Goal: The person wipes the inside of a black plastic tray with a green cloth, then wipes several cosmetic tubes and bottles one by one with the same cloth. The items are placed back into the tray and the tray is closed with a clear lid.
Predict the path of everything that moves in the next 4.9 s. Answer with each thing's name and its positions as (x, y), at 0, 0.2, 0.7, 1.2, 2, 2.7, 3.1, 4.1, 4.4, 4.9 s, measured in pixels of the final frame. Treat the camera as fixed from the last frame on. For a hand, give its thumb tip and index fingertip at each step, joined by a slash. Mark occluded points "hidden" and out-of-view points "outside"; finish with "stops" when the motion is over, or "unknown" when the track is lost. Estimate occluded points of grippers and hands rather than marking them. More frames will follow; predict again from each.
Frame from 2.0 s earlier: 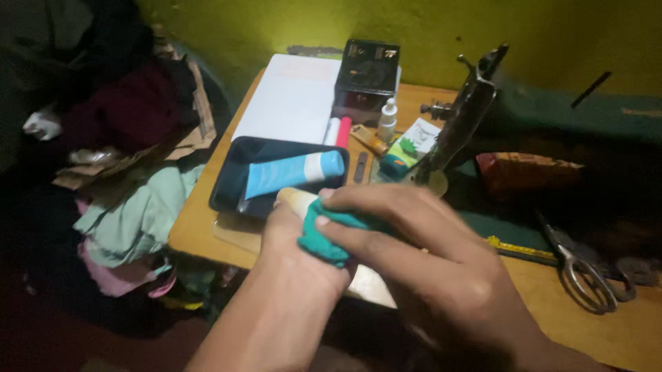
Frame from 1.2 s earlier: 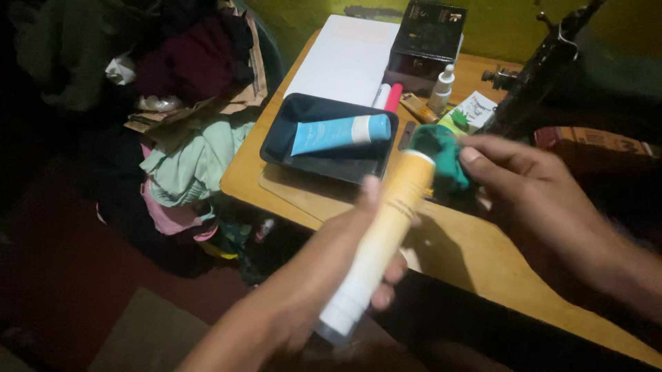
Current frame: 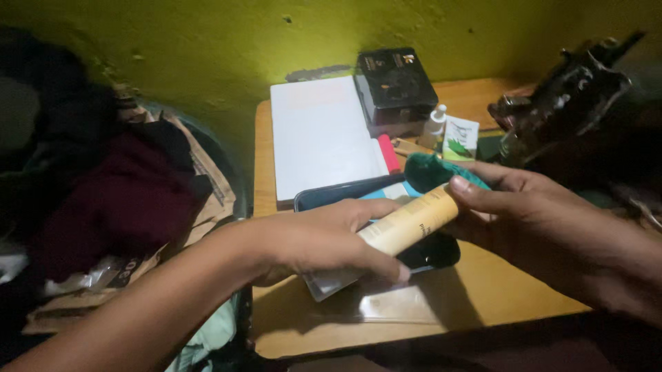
green cloth: (440, 173) (460, 193) (434, 215) (425, 235) (367, 244) (342, 261) (380, 248) (480, 217) (480, 227) (487, 239)
long yellow and white tube: (391, 234) (393, 250) (385, 242) (390, 247) (367, 232) (371, 245) (375, 249) (397, 239) (394, 251) (408, 246)
left hand: (407, 273)/(414, 236) (391, 284)/(395, 240) (364, 248)/(392, 256) (354, 237)/(409, 265) (327, 230)/(365, 232) (342, 232)/(369, 233) (347, 236)/(385, 241) (379, 262)/(408, 229) (374, 272)/(384, 245) (390, 256)/(387, 236)
right hand: (451, 179)/(440, 188) (458, 206)/(444, 193) (456, 239)/(439, 205) (456, 243)/(405, 206) (381, 261)/(359, 222) (361, 306)/(338, 268) (409, 269)/(376, 243) (496, 227)/(486, 216) (496, 236)/(483, 225) (500, 249)/(492, 233)

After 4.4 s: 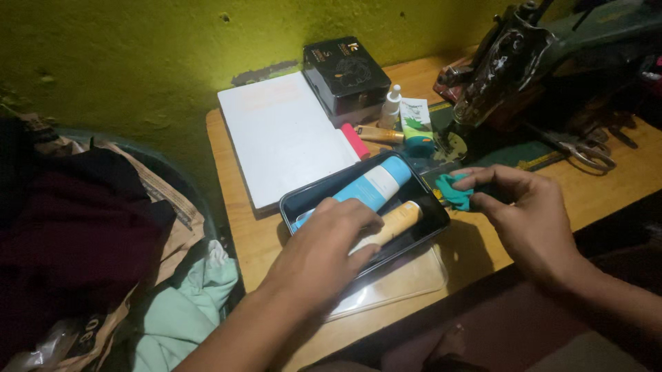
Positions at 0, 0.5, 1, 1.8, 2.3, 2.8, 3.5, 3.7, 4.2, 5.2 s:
green cloth: (454, 191) (459, 201) (485, 209) (514, 183) (530, 193) (529, 147) (481, 153) (499, 189) (479, 143) (395, 251)
long yellow and white tube: (376, 234) (388, 226) (368, 238) (335, 257) stops
green and white face wash tube: (416, 126) (416, 126) (416, 126) (437, 147) (453, 142) (482, 202) (472, 212) (455, 203) (455, 190) (367, 268)
left hand: (372, 254)/(375, 226) (383, 235)/(375, 217) (438, 164)/(439, 136) (451, 177)/(437, 158) (451, 171)/(437, 148) (471, 145)/(476, 164) (418, 124)/(484, 162) (400, 110)/(475, 157) (402, 96)/(480, 163) (297, 197)/(364, 228)
right hand: (469, 195)/(456, 188) (472, 208)/(462, 195) (490, 209)/(478, 201) (521, 183)/(506, 175) (533, 191)/(524, 182) (565, 146)/(538, 141) (497, 171)/(483, 147) (516, 215)/(495, 175) (502, 165)/(470, 152) (426, 267)/(408, 267)

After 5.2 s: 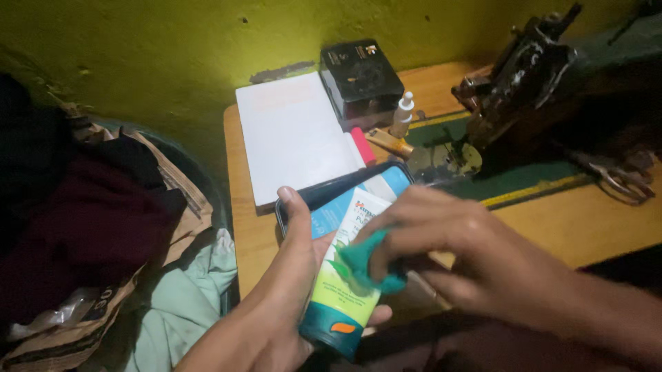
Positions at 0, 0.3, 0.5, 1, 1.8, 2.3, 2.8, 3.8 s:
green cloth: (370, 261) (377, 245) (371, 262) (383, 226) (369, 222) (459, 190) (473, 187) (390, 235)
green and white face wash tube: (350, 274) (339, 283) (336, 296) (336, 276) (364, 284) (414, 262) (444, 277) (390, 268)
left hand: (287, 199)/(354, 234) (286, 202)/(345, 253) (288, 203)/(338, 253) (280, 188)/(378, 246) (292, 189)/(341, 248) (375, 153)/(459, 235) (416, 179)/(478, 246) (323, 188)/(395, 200)
right hand: (400, 280)/(378, 279) (409, 268)/(380, 249) (390, 275)/(366, 257) (394, 243)/(371, 220) (411, 268)/(362, 241) (479, 219)/(449, 191) (503, 217)/(467, 189) (397, 249)/(361, 214)

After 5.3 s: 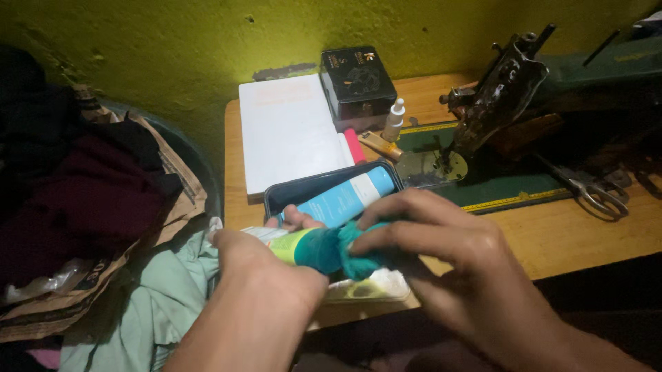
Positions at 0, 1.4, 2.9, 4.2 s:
green cloth: (362, 250) (446, 197) (422, 209) (387, 167)
green and white face wash tube: (290, 246) (379, 236) (357, 246) (357, 246)
small gold tube: (380, 146) (380, 146) (348, 146) (296, 165)
left hand: (213, 232)/(273, 221) (371, 241)/(388, 201) (346, 131)/(349, 154) (301, 141)/(305, 142)
right hand: (400, 280)/(361, 257) (447, 190)/(441, 187) (386, 169)/(383, 185) (362, 162)/(383, 155)

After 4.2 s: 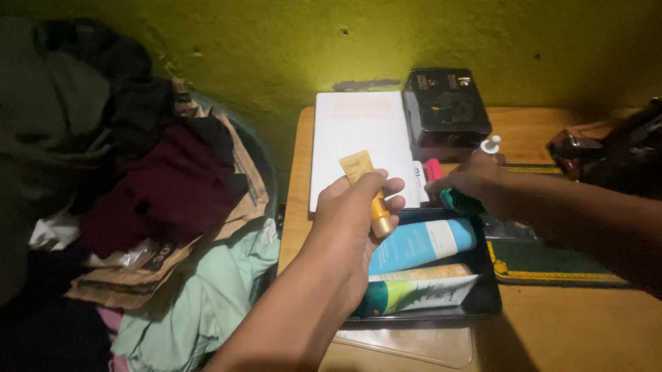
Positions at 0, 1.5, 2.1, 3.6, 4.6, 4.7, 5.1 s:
green cloth: (460, 202) (487, 281) (523, 260) (464, 255) (581, 319) (596, 331) (587, 337)
small gold tube: (367, 192) (417, 250) (427, 262) (399, 275) (412, 258) (412, 250) (391, 232)
pink lip balm stick: (433, 172) (447, 240) (470, 267) (430, 292) (415, 279) (410, 270) (389, 274)
left hand: (382, 175)/(384, 174) (440, 233)/(449, 227) (434, 229)/(442, 217) (413, 241)/(425, 254) (415, 277)/(399, 245) (417, 277)/(403, 240) (393, 235)/(389, 221)
right hand: (432, 191)/(457, 186) (505, 282)/(469, 254) (519, 244)/(515, 230) (486, 236)/(445, 210) (568, 299)/(574, 268) (586, 310)/(589, 278) (581, 311)/(581, 282)

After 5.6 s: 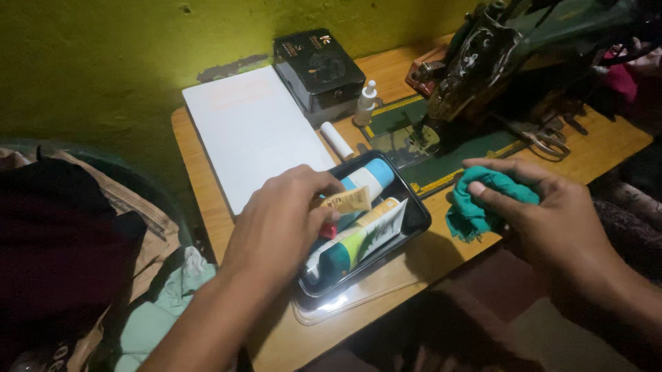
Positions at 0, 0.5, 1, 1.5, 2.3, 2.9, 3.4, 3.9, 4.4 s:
green cloth: (482, 203) (482, 187) (481, 179) (472, 173) (462, 109) (478, 105) (452, 165) (456, 153) (428, 159)
small gold tube: (344, 204) (328, 227) (331, 219) stops
white lip balm stick: (336, 141) (336, 141) (341, 146) (361, 135) (407, 109) (432, 147) (388, 163) (381, 189) (412, 193)
left hand: (337, 214)/(340, 191) (306, 218)/(312, 212) (342, 150)/(335, 121) (332, 152)/(329, 133) (433, 133)/(427, 122) (425, 146)/(414, 148) (395, 158)/(393, 171) (384, 164)/(388, 175) (420, 171)/(402, 188)
right hand: (474, 188)/(466, 172) (475, 172)/(459, 157) (473, 163)/(456, 154) (462, 159)/(445, 152) (461, 124)/(430, 73) (471, 112)/(435, 100) (450, 156)/(409, 131) (459, 129)/(421, 131) (414, 149)/(386, 142)

